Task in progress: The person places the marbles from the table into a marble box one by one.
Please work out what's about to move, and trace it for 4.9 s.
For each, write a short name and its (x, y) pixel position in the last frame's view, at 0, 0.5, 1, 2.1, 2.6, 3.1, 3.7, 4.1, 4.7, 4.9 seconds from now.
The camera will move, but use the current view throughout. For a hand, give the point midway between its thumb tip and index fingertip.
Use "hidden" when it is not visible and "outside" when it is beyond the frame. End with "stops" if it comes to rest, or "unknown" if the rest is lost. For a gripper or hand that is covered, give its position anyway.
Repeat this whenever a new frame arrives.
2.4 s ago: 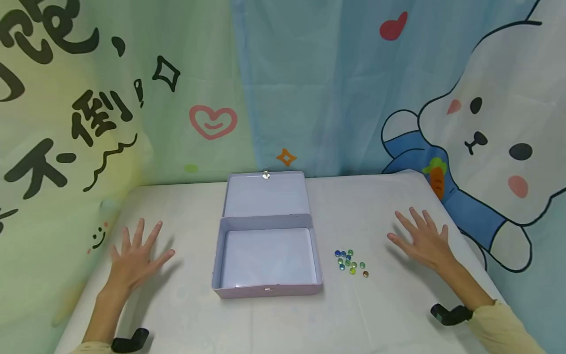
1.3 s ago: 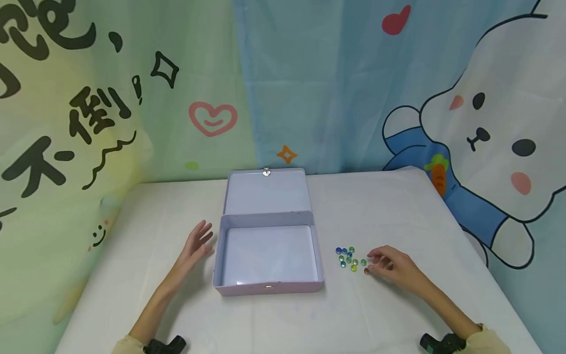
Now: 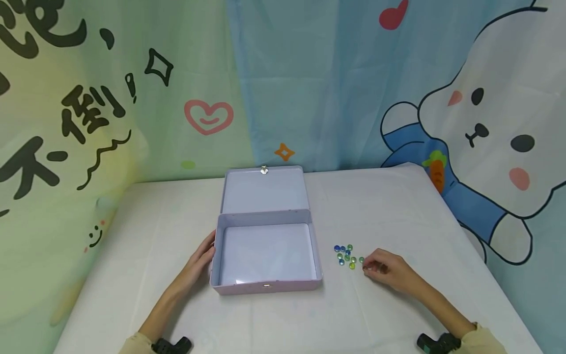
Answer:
amber glass marble: (364, 268) (364, 268) (364, 268) (363, 267) (361, 264) (342, 256) (307, 243) (276, 234) (242, 237) (235, 240)
right hand: (369, 267) (369, 268) (368, 268) (367, 267) (366, 260) (348, 254) (315, 243) (285, 234) (252, 236) (244, 239)

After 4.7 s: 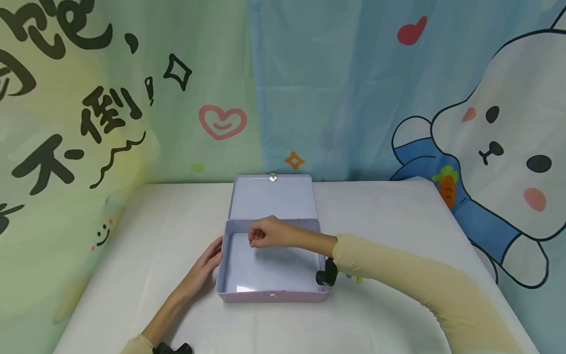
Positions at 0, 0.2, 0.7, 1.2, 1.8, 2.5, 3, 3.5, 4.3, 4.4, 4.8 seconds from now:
amber glass marble: (250, 243) (244, 246) (233, 238) (230, 242) (229, 243) (230, 244) (269, 260) stops
right hand: (260, 243) (252, 246) (240, 240) (242, 243) (242, 244) (242, 245) (250, 246) (275, 256) (341, 273) (352, 272) (382, 271)

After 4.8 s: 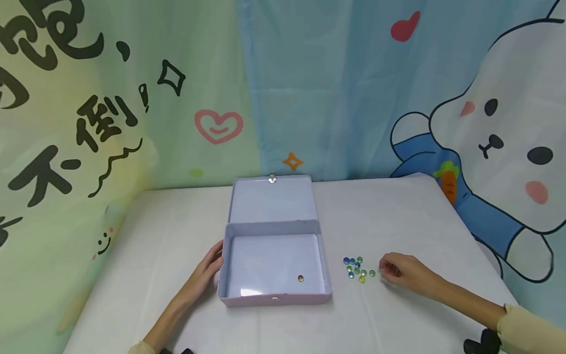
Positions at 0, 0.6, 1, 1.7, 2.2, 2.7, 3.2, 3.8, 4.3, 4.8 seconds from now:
pale green glass marble: (372, 273) (372, 273) (372, 273) (371, 273) (369, 260) (344, 243) (311, 234) (270, 247) (253, 245) (250, 254)
right hand: (384, 270) (381, 273) (377, 271) (376, 272) (375, 259) (351, 244) (318, 237) (279, 248) (263, 247) (262, 254)

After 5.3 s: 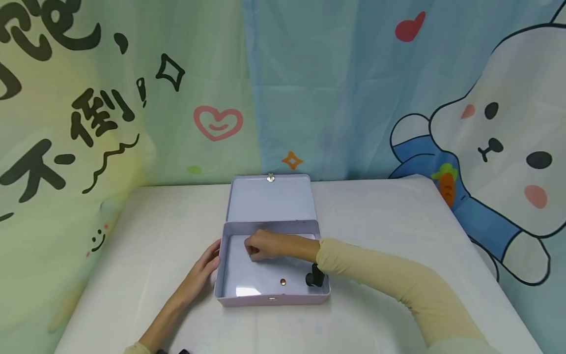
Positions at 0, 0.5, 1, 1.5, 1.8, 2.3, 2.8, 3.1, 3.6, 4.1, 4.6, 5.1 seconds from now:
pale green glass marble: (251, 258) (279, 276) stops
yellow-green glass marble: (361, 273) (361, 273) (361, 273) (361, 273) (361, 273) (361, 273) (360, 275) (360, 274) (358, 274) (361, 274) (358, 258) (323, 238)
right hand: (260, 255) (270, 246) (293, 236) (345, 237) (363, 257) (365, 271) (367, 273) (365, 271) (364, 272) (366, 269) (363, 256) (327, 237)

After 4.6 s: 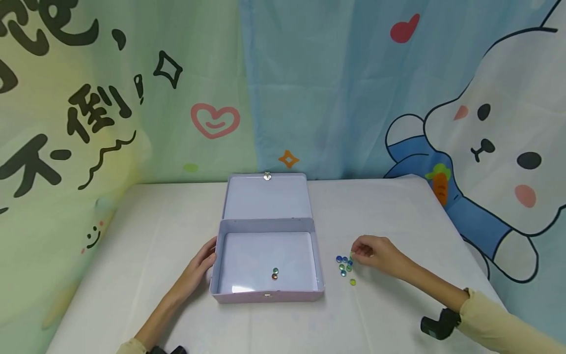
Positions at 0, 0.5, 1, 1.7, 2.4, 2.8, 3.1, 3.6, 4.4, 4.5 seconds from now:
yellow-green glass marble: (352, 255) (318, 234) (269, 233) (247, 250) (248, 253) (268, 267) stops
right hand: (358, 254) (322, 234) (278, 234) (258, 249) (258, 252) (264, 246) (285, 240) (354, 235) (361, 251) (358, 255)

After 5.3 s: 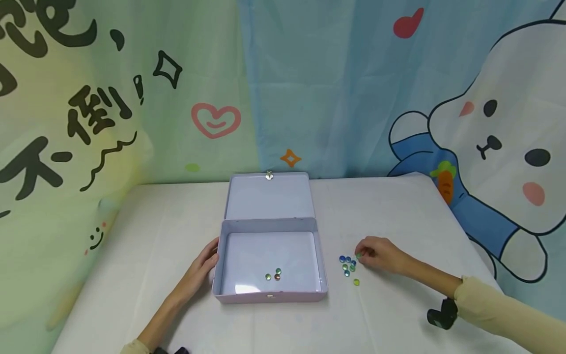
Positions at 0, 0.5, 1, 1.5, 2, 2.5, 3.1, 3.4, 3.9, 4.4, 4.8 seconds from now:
green glass marble: (358, 257) (350, 239) (333, 232) (300, 233) (270, 240) (247, 240) (248, 248) (249, 252) (259, 253) stops
right hand: (363, 253) (355, 238) (338, 233) (308, 233) (280, 241) (261, 241) (261, 246) (262, 249) (268, 240) (317, 243) (361, 260)

